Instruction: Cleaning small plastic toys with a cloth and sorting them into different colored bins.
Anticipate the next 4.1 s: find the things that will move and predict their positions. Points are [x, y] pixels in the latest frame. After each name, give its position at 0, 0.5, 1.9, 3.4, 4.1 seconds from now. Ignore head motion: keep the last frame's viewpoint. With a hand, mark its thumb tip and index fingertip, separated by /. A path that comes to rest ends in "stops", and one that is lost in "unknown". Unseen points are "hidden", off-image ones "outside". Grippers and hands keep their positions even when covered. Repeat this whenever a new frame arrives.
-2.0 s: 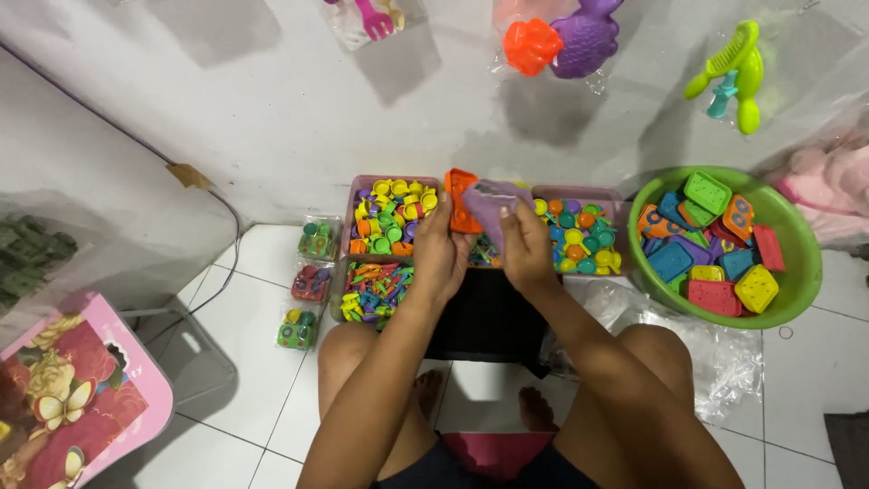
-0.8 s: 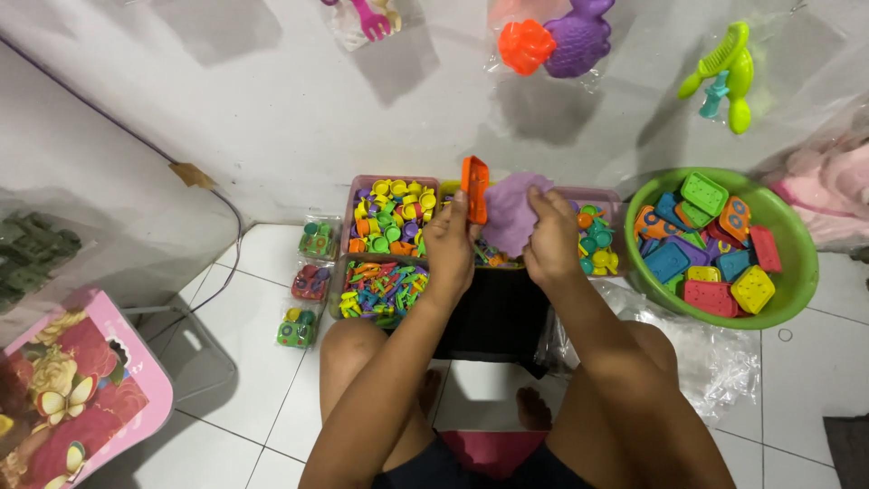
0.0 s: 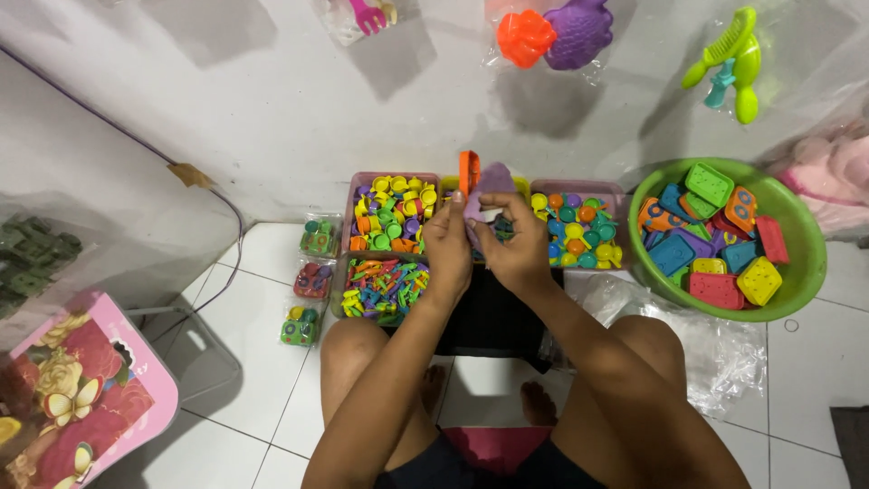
orange toy stove: [468, 181] [473, 188] [483, 202] [470, 213] [464, 205]
purple cleaning cloth: [490, 194] [511, 211] [499, 210] [495, 201] [489, 203]
left hand: [443, 196]/[461, 224] [450, 186]/[468, 199] [477, 214]/[478, 177] [458, 211]/[470, 234] [448, 204]/[447, 234]
right hand: [473, 222]/[480, 199] [526, 185]/[531, 180] [493, 201]/[506, 199] [494, 216]/[493, 215] [494, 225]/[495, 234]

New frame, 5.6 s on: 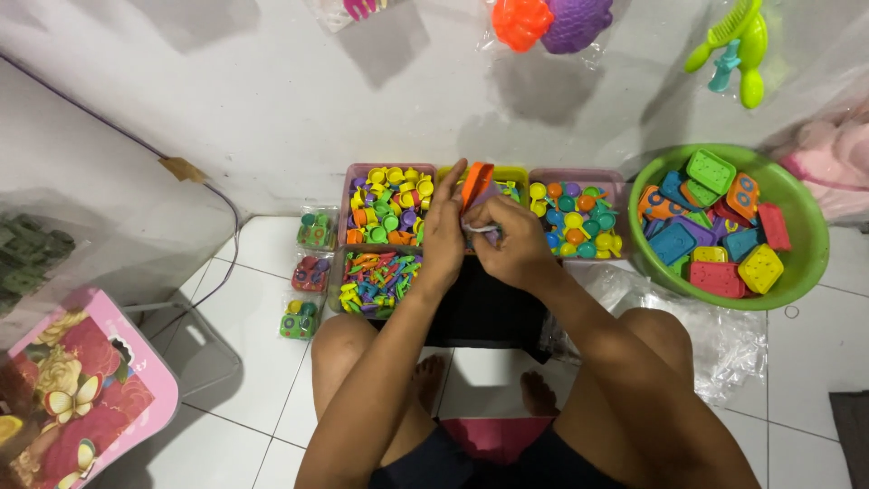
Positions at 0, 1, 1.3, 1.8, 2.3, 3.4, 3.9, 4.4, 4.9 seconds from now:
orange toy stove: [475, 189] [473, 188] [475, 193] [474, 197] [475, 205] [492, 198] [475, 200] stops
purple cleaning cloth: [486, 211] [489, 229] [495, 225] [513, 208] [506, 215] [504, 229] [500, 216] [499, 216] [496, 193]
left hand: [456, 201]/[461, 161] [451, 191]/[470, 213] [457, 190]/[470, 220] [459, 188]/[473, 175] [461, 190]/[480, 194] [475, 196]/[481, 170] [462, 193]/[480, 189] [454, 184]/[475, 205] [456, 189]/[482, 172]
right hand: [475, 230]/[476, 231] [479, 199]/[475, 193] [486, 192]/[486, 178] [524, 175]/[530, 166] [493, 191]/[489, 181] [501, 194]/[499, 177] [506, 187]/[508, 174] [494, 195]/[489, 183] [496, 200]/[483, 188]

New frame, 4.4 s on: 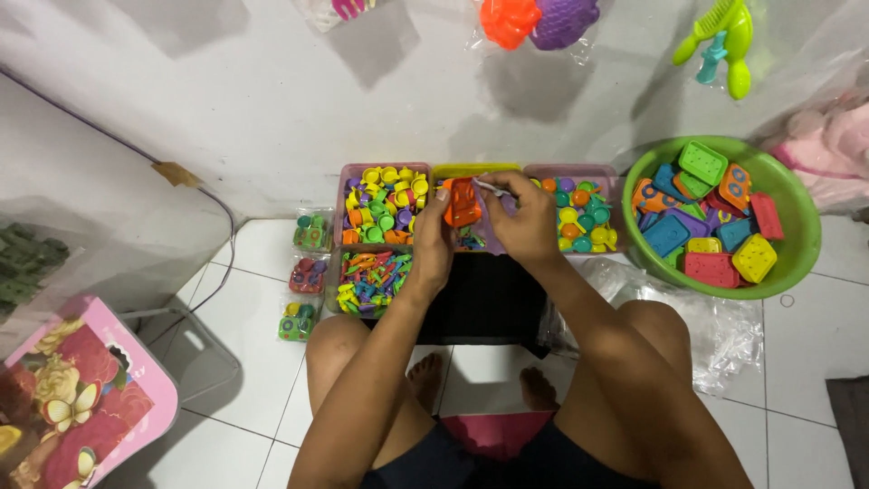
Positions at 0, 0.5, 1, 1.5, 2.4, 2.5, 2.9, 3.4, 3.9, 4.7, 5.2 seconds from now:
orange toy stove: [463, 202] [465, 202] [464, 205] [465, 212] [450, 190] [450, 188] [459, 199] [456, 194] [448, 192] [468, 204] [460, 189]
purple cleaning cloth: [492, 215] [487, 191] [485, 194] [480, 195] [469, 195] [468, 196] [474, 194] [485, 182] [470, 183] [480, 186] [503, 186]
left hand: [445, 183]/[467, 204] [447, 188]/[473, 171] [442, 184]/[476, 186] [448, 183]/[479, 191] [433, 184]/[462, 172] [433, 180]/[470, 176] [441, 181]/[446, 158] [425, 175]/[464, 171] [422, 176]/[460, 172] [450, 183]/[481, 194] [434, 175]/[465, 179]
right hand: [486, 193]/[480, 181] [488, 199]/[473, 187] [488, 198]/[472, 188] [481, 205]/[466, 196] [473, 214]/[451, 209] [473, 211]/[452, 206] [477, 200]/[471, 187] [481, 213]/[465, 190] [473, 202]/[456, 189] [482, 190]/[465, 177] [529, 163]/[530, 146]

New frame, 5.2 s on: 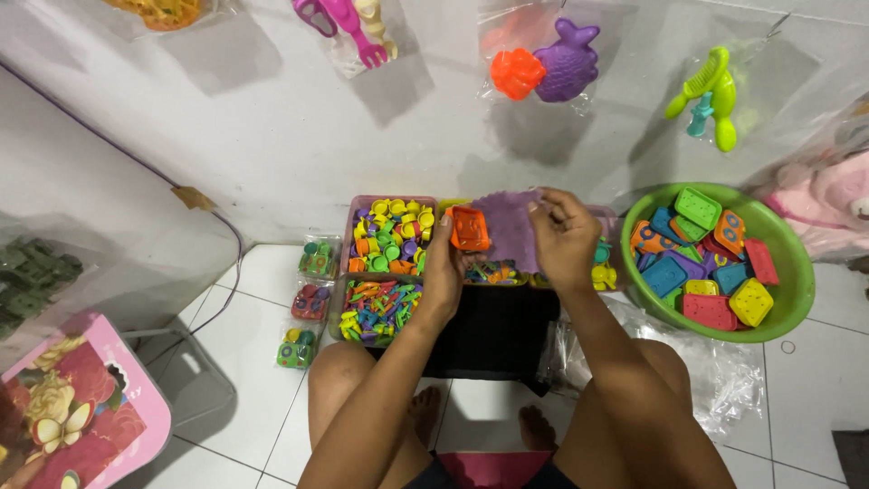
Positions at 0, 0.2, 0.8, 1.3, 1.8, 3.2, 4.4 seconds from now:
orange toy stove: [468, 228] [475, 237] [452, 235] [452, 232] [453, 226] [453, 218] [462, 223]
purple cleaning cloth: [509, 227] [491, 231] [472, 246] [471, 248] [478, 270] [473, 230] [486, 285]
left hand: [445, 214]/[473, 218] [460, 219]/[478, 226] [439, 199]/[449, 236] [444, 206]/[451, 240] [436, 193]/[460, 211] [447, 228]/[440, 184] [432, 217]/[446, 186]
right hand: [534, 207]/[536, 192] [499, 233]/[482, 221] [481, 250]/[468, 227] [474, 252]/[462, 232] [484, 239]/[477, 226] [463, 254]/[471, 232] [477, 251]/[478, 235]

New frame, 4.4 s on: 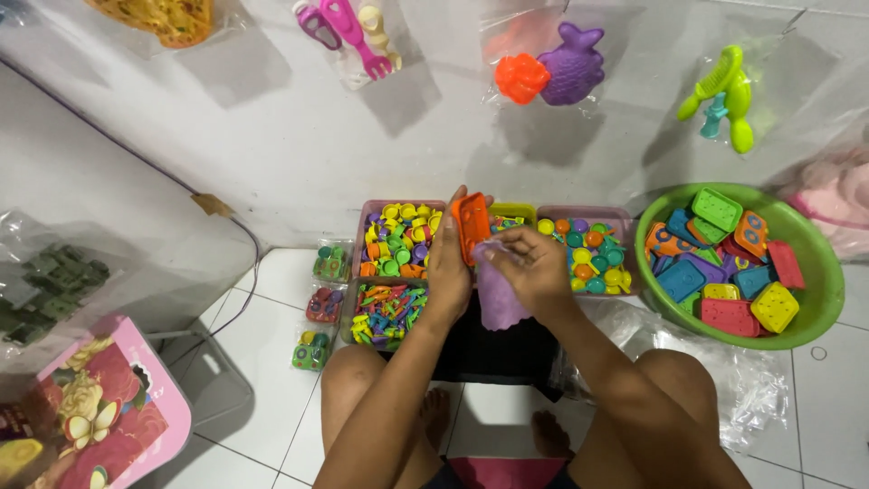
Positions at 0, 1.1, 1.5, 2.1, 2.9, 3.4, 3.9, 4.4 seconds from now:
orange toy stove: [472, 225] [469, 230] [478, 219] [465, 237] [480, 263] [476, 257] [482, 251] [476, 242]
purple cleaning cloth: [497, 288] [502, 264] [488, 278] [522, 246] [496, 235] [488, 241] [511, 245] [498, 252]
left hand: [442, 219]/[457, 189] [443, 213]/[468, 202] [455, 223]/[456, 195] [439, 219]/[454, 205] [464, 231]/[481, 238] [459, 226]/[478, 225] [488, 238]/[467, 214] [502, 254]/[473, 217]
right hand: [488, 254]/[489, 238] [522, 233]/[522, 225] [492, 251]/[490, 241] [565, 213]/[573, 206] [500, 241]/[489, 231] [495, 244]/[485, 236] [540, 224]/[540, 215] [504, 242]/[489, 240]

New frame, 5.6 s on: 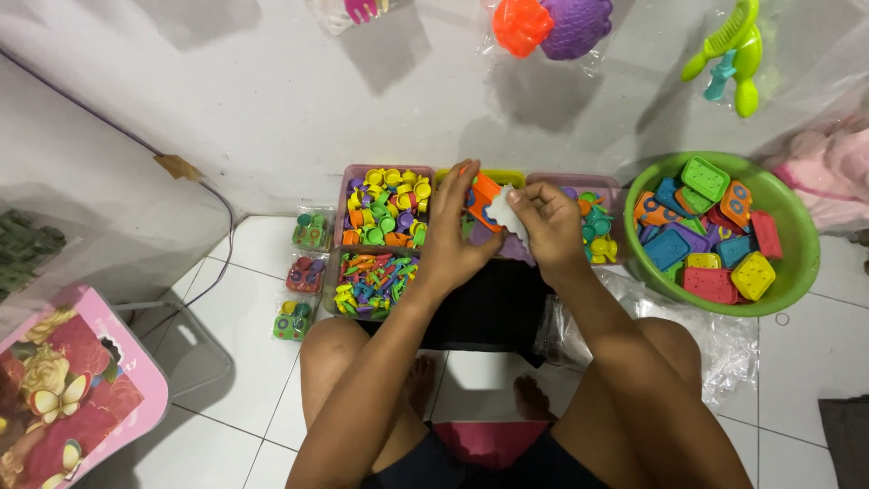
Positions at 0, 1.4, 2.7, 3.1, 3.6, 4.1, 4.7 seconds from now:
orange toy stove: [483, 201] [461, 196] [474, 219] [457, 205] [473, 214] [445, 204] [457, 226]
purple cleaning cloth: [506, 220] [473, 196] [490, 233] [475, 203] [489, 218] [472, 198] [476, 195]
left hand: [504, 235]/[479, 164] [448, 196]/[453, 169] [464, 191]/[497, 193] [424, 189]/[467, 172] [453, 181]/[492, 193] [406, 191]/[445, 182] [450, 208]/[469, 190]
right hand: [512, 192]/[512, 199] [464, 222]/[464, 180] [497, 205]/[475, 197] [476, 220]/[458, 213] [498, 199]/[481, 189] [487, 207]/[470, 199] [475, 214]/[457, 195]

